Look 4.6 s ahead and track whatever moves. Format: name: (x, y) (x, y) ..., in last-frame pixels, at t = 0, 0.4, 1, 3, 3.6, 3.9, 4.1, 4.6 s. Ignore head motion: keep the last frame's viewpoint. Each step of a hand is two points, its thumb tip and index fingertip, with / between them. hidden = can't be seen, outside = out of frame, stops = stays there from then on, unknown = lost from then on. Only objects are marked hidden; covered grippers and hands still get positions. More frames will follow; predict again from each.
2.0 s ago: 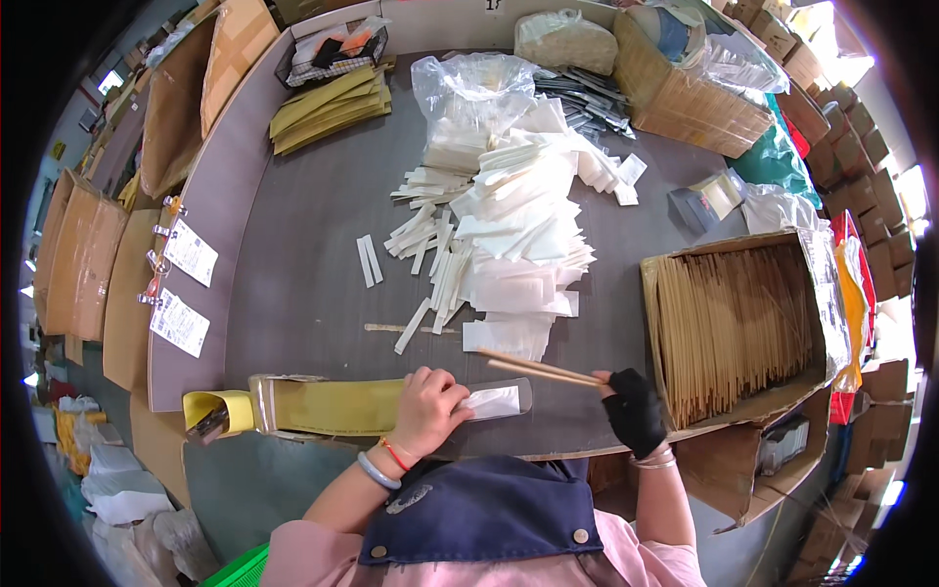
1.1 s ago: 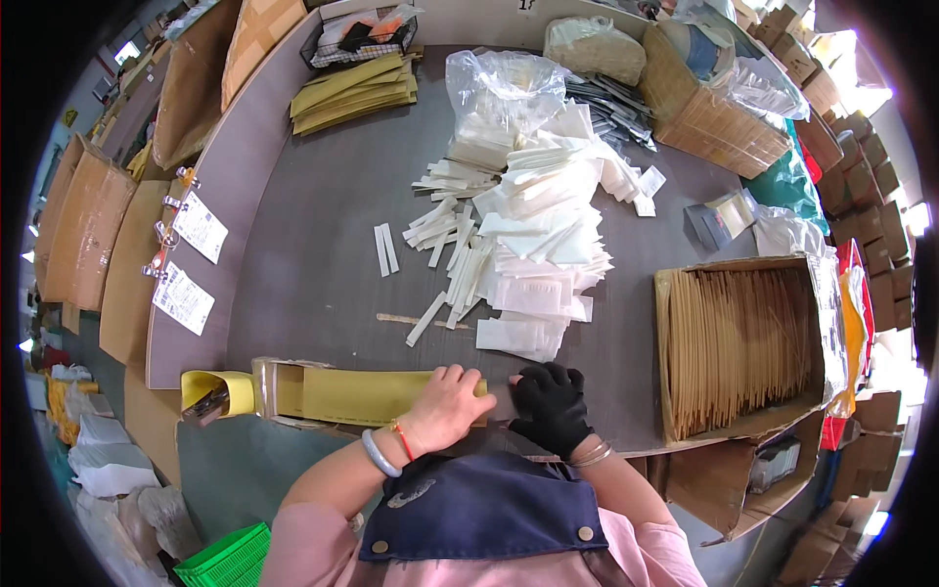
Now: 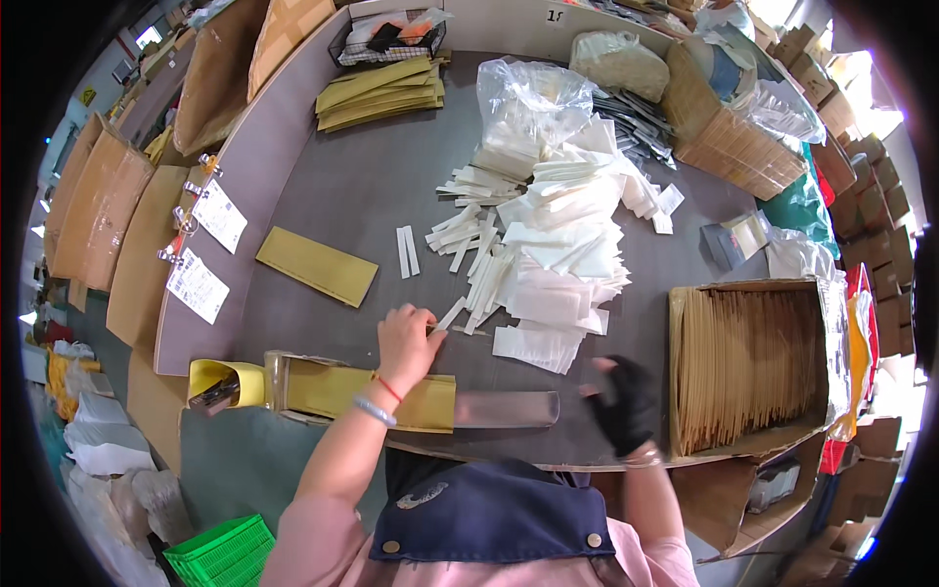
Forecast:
clear plastic guide strip: (506, 409) (506, 409) (506, 409) (520, 394) (504, 400) (546, 389) stops
yellow paper envelope: (367, 398) (367, 398) (369, 394) (311, 297) stops
white folded napkin: hidden (530, 352) (507, 410) hidden hidden hidden hidden hidden
white folded napkin: hidden hidden hidden hidden hidden (536, 354) (538, 352) (508, 387)
narrow white paper packet: (450, 314) (480, 345) (508, 402) hidden hidden hidden hidden hidden
narrow white paper packet: hidden (446, 315) (446, 315) (446, 315) (442, 320) (454, 312) (471, 333) (520, 394)
left hand: (441, 340)/(430, 328) (477, 348)/(471, 339) (493, 413)/(496, 391) (443, 394)/(421, 352) (443, 346)/(430, 327) (440, 328)/(436, 328) (505, 348)/(505, 339) (494, 412)/(492, 398)
right hand: (588, 392)/(604, 365) (725, 401)/(732, 393) (721, 400)/(730, 391) (558, 433)/(575, 394) (546, 405)/(560, 370) (721, 394)/(734, 388) (719, 394)/(728, 390) (670, 398)/(668, 390)

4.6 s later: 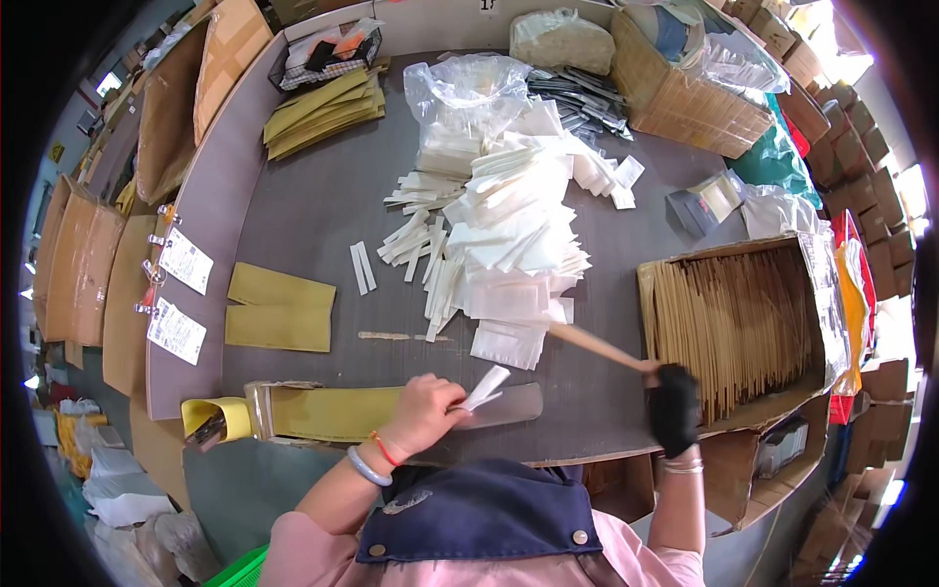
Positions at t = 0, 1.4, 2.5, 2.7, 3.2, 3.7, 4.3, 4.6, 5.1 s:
clear plastic guide strip: (502, 405) (502, 405) (502, 405) (502, 405) (480, 410) (483, 403) (470, 412) (487, 407) (487, 407)
yellow paper envelope: (349, 414) (379, 414) (381, 411) (387, 411) (375, 410) (286, 268) stops
white folded napkin: (483, 389) (476, 406) (482, 403) (487, 405) hidden hidden hidden hidden hidden
narrow white paper packet: (481, 401) (470, 421) (496, 410) (488, 409) hidden hidden hidden hidden hidden
narrow white paper packet: hidden hidden hidden hidden hidden hidden hidden (431, 319) (459, 349)
left hand: (471, 416)/(466, 403) (470, 437)/(469, 388) (470, 438)/(468, 393) (472, 437)/(471, 389) (453, 422)/(468, 410) (433, 412)/(391, 366) (452, 331)/(435, 306) (422, 336)/(414, 327) (451, 359)/(443, 353)
right hand: (654, 380)/(651, 372) (509, 414)/(512, 397) (516, 409)/(521, 403) (504, 407)/(513, 399) (526, 427)/(528, 385) (546, 429)/(553, 387) (504, 411)/(511, 371) (638, 384)/(654, 360) (714, 379)/(721, 369)

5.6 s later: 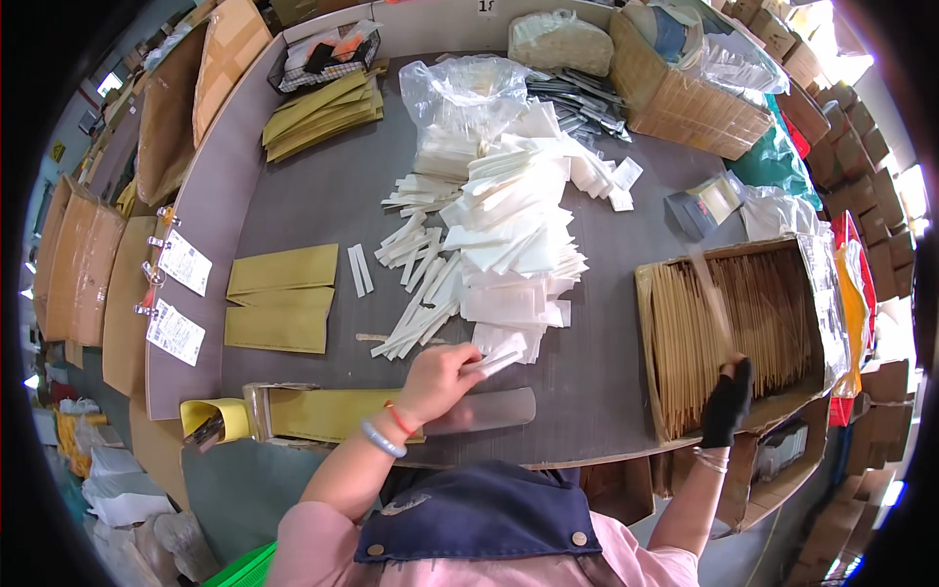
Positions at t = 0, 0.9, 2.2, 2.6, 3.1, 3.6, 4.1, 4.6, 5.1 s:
clear plastic guide strip: (483, 411) (483, 411) (472, 388) (441, 416) (465, 408) stops
yellow paper envelope: (345, 414) (348, 416) (282, 311) (277, 284) stops
yellow paper envelope: hidden hidden (342, 415) (342, 415) (342, 415) (342, 415) (342, 415) (345, 414) (366, 414)
pair of wooden chopsticks: (714, 305) (523, 372) hidden hidden hidden hidden hidden hidden hidden
pair of wooden chopsticks: hidden hidden hidden hidden hidden hidden (657, 325) (510, 408) hidden
white folded napkin: (496, 355) (474, 417) hidden hidden hidden hidden hidden hidden hidden
white folded napkin: hidden hidden hidden hidden (505, 347) (506, 345) (493, 358) (467, 409) hidden
narrow white paper packet: hidden hidden hidden hidden (419, 325) (446, 345) (479, 368) (458, 406) hidden
left hand: (480, 388)/(477, 371) (452, 444)/(456, 420) (385, 383)/(372, 354) (429, 416)/(386, 371) (402, 337)/(398, 328) (483, 350)/(481, 337) (476, 380)/(470, 366) (433, 437)/(425, 394) (457, 433)/(461, 383)
right hand: (721, 369)/(724, 358) (573, 395)/(568, 384) (537, 417)/(548, 374) (518, 437)/(519, 393) (606, 367)/(622, 344) (707, 367)/(716, 359) (684, 364)/(681, 362) (532, 413)/(526, 398) (465, 424)/(466, 398)

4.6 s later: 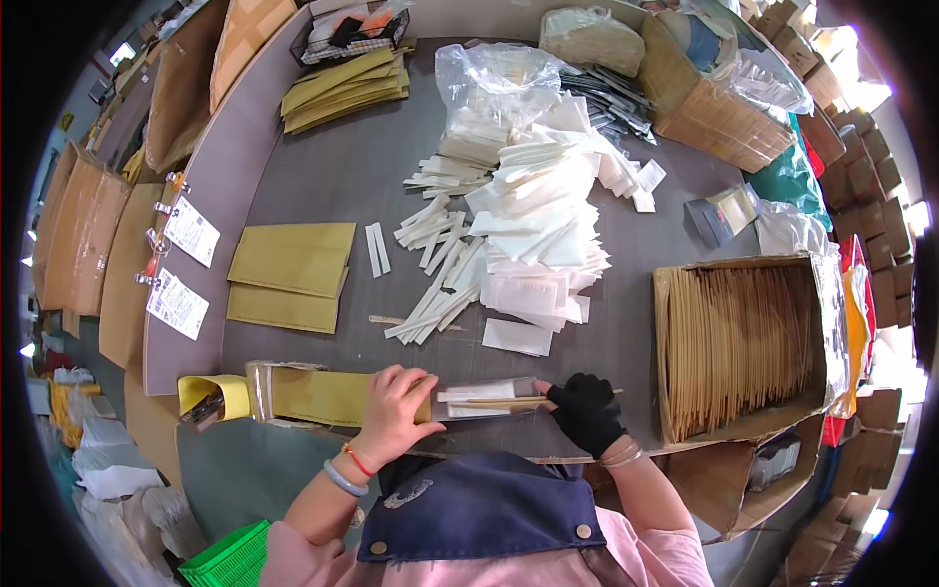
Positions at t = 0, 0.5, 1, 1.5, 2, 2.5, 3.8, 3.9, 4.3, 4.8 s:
clear plastic guide strip: (499, 396) (499, 396) (500, 368) (465, 406) (497, 391) (497, 391) (497, 391) (497, 391) (487, 398) (495, 392)
yellow paper envelope: (352, 398) (375, 398) (301, 282) (287, 268) (287, 268) (287, 268) (287, 268) (287, 268) (287, 268) hidden
yellow paper envelope: hidden hidden (352, 398) (352, 398) (352, 398) (352, 398) (358, 398) (365, 399) (364, 390) (287, 280)
white folded napkin: (516, 338) (516, 338) (516, 338) (516, 338) (516, 338) (519, 342) (478, 395) (477, 395) hidden hidden
narrow white paper packet: hidden hidden hidden hidden (421, 319) (506, 340) hidden hidden hidden hidden
left hand: (441, 425)/(437, 381) (466, 423)/(475, 372) (372, 349)/(375, 324) (439, 402)/(397, 350) (406, 330)/(400, 328) (497, 349)/(492, 335) (465, 428)/(469, 375) (462, 429)/(464, 374) (444, 414)/(462, 397) (441, 403)/(399, 353)
right hand: (543, 406)/(538, 391) (476, 414)/(480, 387) (553, 405)/(571, 364) (501, 431)/(507, 388) (699, 368)/(710, 358) (726, 372)/(731, 371) (537, 393)/(534, 383) (540, 393)/(540, 382) (508, 420)/(516, 374) (539, 419)/(552, 375)

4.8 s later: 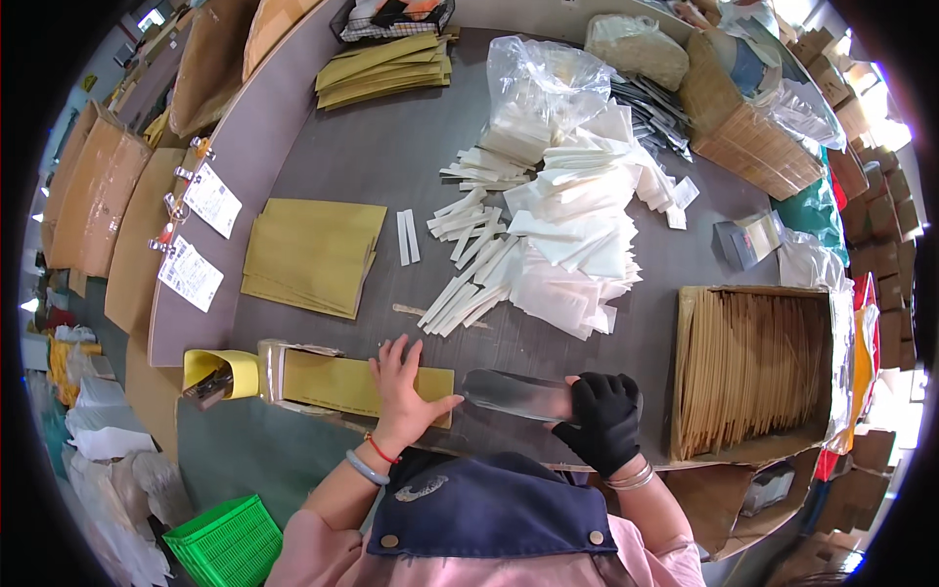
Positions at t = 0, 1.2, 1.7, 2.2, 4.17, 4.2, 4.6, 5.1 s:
clear plastic guide strip: (518, 395) (511, 401) (511, 401) (511, 401) (532, 380) (528, 384) (509, 408) (510, 407)
yellow paper envelope: (364, 387) (364, 387) (364, 387) (364, 387) (325, 278) (318, 275) (305, 280) (305, 280)
pair of wooden chopsticks: hidden hidden hidden hidden (405, 309) (400, 307) (357, 349) (357, 349)
white folded napkin: hidden (542, 320) (534, 367) (536, 367) hidden hidden hidden hidden
narrow white paper packet: hidden (450, 298) (496, 361) (527, 360) hidden hidden hidden hidden
left hand: (456, 399)/(418, 345) (435, 315)/(432, 309) (488, 364)/(483, 359) (507, 370)/(507, 359) (404, 347)/(411, 330) (399, 346)/(403, 322) (455, 400)/(418, 344) unknown
right hand: (554, 425)/(572, 382) (569, 334)/(564, 317) (623, 386)/(622, 360) (720, 393)/(728, 392) (563, 421)/(586, 379) (562, 421)/(584, 381) (548, 433)/(565, 392) (545, 436)/(561, 393)

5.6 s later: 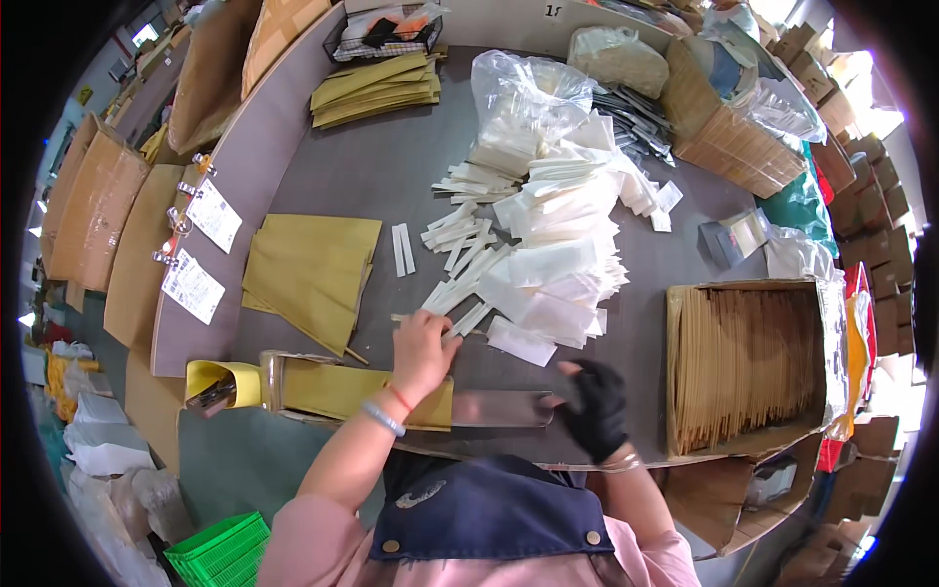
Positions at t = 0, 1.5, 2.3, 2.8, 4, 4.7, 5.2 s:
clear plastic guide strip: (502, 408) (535, 399) (535, 399) (535, 399) (540, 362) (493, 415) (508, 414)
yellow paper envelope: (364, 396) (364, 396) (391, 396) (402, 397) (311, 254) (308, 268) (308, 268)
pair of wooden chopsticks: hidden (528, 393) (509, 407) (511, 397) hidden hidden hidden
white folded napkin: (521, 342) (495, 407) hidden hidden hidden hidden hidden
narrow white paper packet: (465, 321) (498, 401) hidden hidden hidden hidden hidden
left hand: (456, 347)/(445, 329) (472, 413)/(470, 405) (477, 441)/(486, 389) (487, 429)/(497, 381) (349, 338)/(339, 283) (457, 405)/(421, 353) (459, 327)/(451, 325)
right hand: (554, 401)/(569, 369) (580, 409)/(575, 393) (549, 412)/(543, 402) (514, 415)/(525, 400) (570, 407)/(592, 368) (516, 440)/(522, 395) (675, 391)/(692, 378)

